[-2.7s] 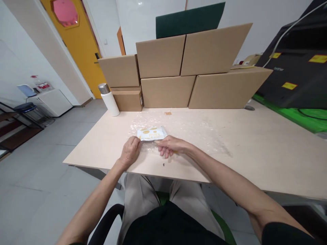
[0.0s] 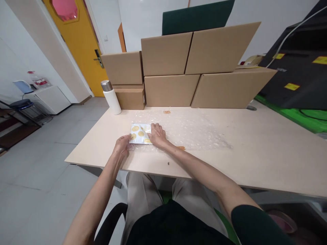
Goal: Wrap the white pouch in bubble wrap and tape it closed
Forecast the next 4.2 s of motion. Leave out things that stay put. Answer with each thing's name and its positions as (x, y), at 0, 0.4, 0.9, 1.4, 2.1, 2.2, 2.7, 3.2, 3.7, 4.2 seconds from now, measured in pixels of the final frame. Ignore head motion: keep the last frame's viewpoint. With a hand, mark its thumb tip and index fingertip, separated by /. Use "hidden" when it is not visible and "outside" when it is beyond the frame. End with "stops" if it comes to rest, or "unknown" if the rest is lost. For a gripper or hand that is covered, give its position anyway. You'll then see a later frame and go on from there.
white pouch with yellow print: (142, 133) (150, 131) (166, 128) (165, 131) (168, 132) (169, 132) (167, 132) (174, 126) (197, 124) (197, 125)
bubble wrap sheet with orange tape: (175, 132) (181, 131) (184, 128) (181, 130) (180, 129) (180, 129) (181, 130) (185, 128) (198, 125) (197, 125)
left hand: (133, 136)/(131, 136) (146, 122)/(149, 124) (174, 135)/(174, 135) unknown
right hand: (149, 134)/(149, 129) (157, 120)/(150, 131) (171, 130)/(169, 133) (175, 127)/(173, 132) (176, 129)/(175, 126) (179, 127)/(178, 124) (206, 130)/(204, 126) unknown

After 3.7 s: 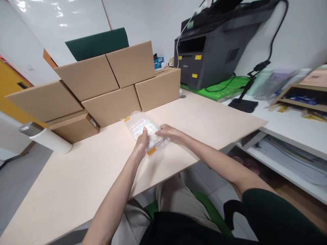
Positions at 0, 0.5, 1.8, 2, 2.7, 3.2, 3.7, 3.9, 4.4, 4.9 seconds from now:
white pouch with yellow print: (146, 133) (147, 133) (134, 140) (134, 141) (134, 140) (135, 140) (135, 137) (132, 134) (125, 144) (127, 145)
bubble wrap sheet with orange tape: (147, 133) (147, 133) (135, 141) (136, 142) (136, 142) (136, 142) (136, 138) (133, 135) (126, 145) (127, 146)
left hand: (146, 126)/(151, 134) (147, 134)/(147, 136) (129, 143)/(123, 135) (139, 147)/(134, 137) (148, 156)/(147, 143) (143, 155)/(146, 148) (129, 143)/(132, 145) (126, 142)/(129, 142) (111, 142)/(114, 142) (111, 143)/(115, 145)
right hand: (153, 133)/(156, 133) (146, 131)/(150, 129) (134, 131)/(141, 132) (136, 131)/(143, 127) (139, 125)/(144, 125) (141, 125)/(143, 128) (144, 120)/(144, 126) (138, 122)/(139, 126) (130, 136)/(131, 133) (134, 128)/(131, 134)

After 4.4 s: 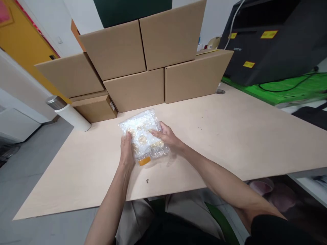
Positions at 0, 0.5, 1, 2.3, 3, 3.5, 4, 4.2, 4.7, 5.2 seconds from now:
white pouch with yellow print: (144, 136) (146, 139) (141, 138) (149, 130) (127, 127) (130, 141) (130, 143) (130, 145) stops
bubble wrap sheet with orange tape: (145, 137) (146, 140) (143, 140) (150, 131) (137, 124) (137, 134) (138, 134) (140, 136) (134, 141) (134, 143)
left hand: (129, 131)/(131, 130) (129, 133)/(132, 135) (120, 132)/(128, 132) unknown
right hand: (152, 129)/(152, 126) (158, 121)/(152, 126) (153, 128)/(155, 134) (158, 121)/(159, 125) (168, 113)/(170, 118) (164, 122)/(164, 119) (151, 136)/(151, 117) (157, 138)/(150, 125) (172, 133)/(168, 135) (164, 136)/(162, 140)

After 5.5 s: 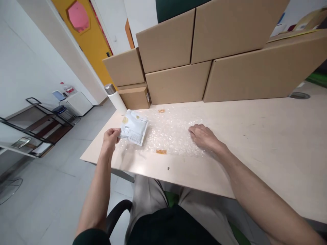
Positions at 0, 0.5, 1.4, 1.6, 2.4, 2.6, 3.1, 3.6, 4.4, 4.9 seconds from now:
white pouch with yellow print: (134, 127) (132, 135) (155, 134) (155, 134) (171, 127) (187, 128) (189, 124) (193, 126) (193, 126) (187, 130)
bubble wrap sheet with orange tape: (161, 131) (161, 131) (173, 132) (172, 132) (181, 129) (191, 129) (192, 123) (196, 124) (193, 129) (188, 133)
left hand: (122, 129)/(120, 133) (119, 140)/(119, 142) (167, 138)/(170, 137) (171, 142)/(173, 141) (168, 122)/(165, 119) (189, 126)/(186, 120) (200, 137)/(205, 134) (195, 131)/(196, 124) (189, 125)/(186, 117) (185, 130)/(179, 118)
right hand: (194, 133)/(192, 137) (193, 133)/(192, 137) (193, 132)/(190, 135) (185, 132)/(179, 131) (176, 131)/(175, 139) (188, 134)/(187, 137) (208, 112)/(210, 118) (195, 119)/(197, 119) (203, 110)/(206, 107) (195, 116)/(203, 111)

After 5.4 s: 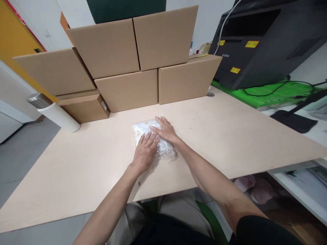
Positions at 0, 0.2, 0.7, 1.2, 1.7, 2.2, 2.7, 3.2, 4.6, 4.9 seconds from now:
white pouch with yellow print: (152, 137) (152, 137) (152, 137) (153, 136) (151, 136) (151, 137) (147, 131) (147, 128) (134, 136) (135, 145)
bubble wrap sheet with orange tape: (154, 140) (154, 139) (153, 140) (154, 139) (153, 139) (153, 139) (152, 134) (154, 131) (149, 127) (143, 138)
left hand: (158, 147)/(161, 138) (161, 152)/(164, 145) (152, 143)/(155, 138) (149, 140)/(144, 129) (148, 147)/(138, 129) (146, 142)/(135, 124) (138, 134)/(139, 127) (140, 135)/(140, 127) (118, 144)/(119, 142) (93, 164)/(85, 163)
right hand: (150, 127)/(155, 118) (153, 125)/(156, 118) (150, 127)/(148, 122) (151, 127)/(151, 120) (155, 136)/(155, 119) (162, 122)/(164, 117) (166, 114)/(169, 119) (162, 123)/(163, 114) (165, 120)/(170, 120) (173, 126)/(177, 123)

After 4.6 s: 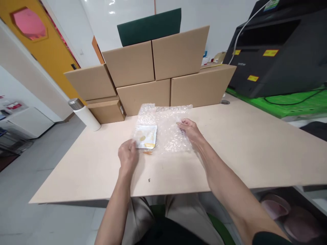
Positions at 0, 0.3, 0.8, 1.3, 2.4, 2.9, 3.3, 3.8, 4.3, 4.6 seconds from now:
white pouch with yellow print: (146, 137) (147, 146) (148, 148) (151, 148) (124, 149) (121, 151) (118, 149) (146, 143) (148, 145) (152, 140)
bubble wrap sheet with orange tape: (161, 129) (155, 138) (150, 142) (153, 144) (157, 145) (154, 145) (153, 148) (161, 141) (163, 144) (164, 139)
left hand: (133, 142)/(133, 140) (112, 157)/(105, 156) (108, 168)/(100, 165) (108, 169)/(100, 163) (108, 159)/(109, 163) (106, 160)/(106, 163) (103, 155)/(102, 155) (160, 146)/(161, 142) (135, 148)/(132, 143) (145, 138)/(142, 133)
right hand: (176, 123)/(182, 124) (184, 130)/(188, 127) (184, 118)/(178, 129) (190, 131)/(196, 134) (190, 134)/(194, 137) (154, 134)/(153, 129) (115, 160)/(116, 157) (159, 135)/(157, 146) (153, 134)/(154, 144) (164, 126)/(158, 136)

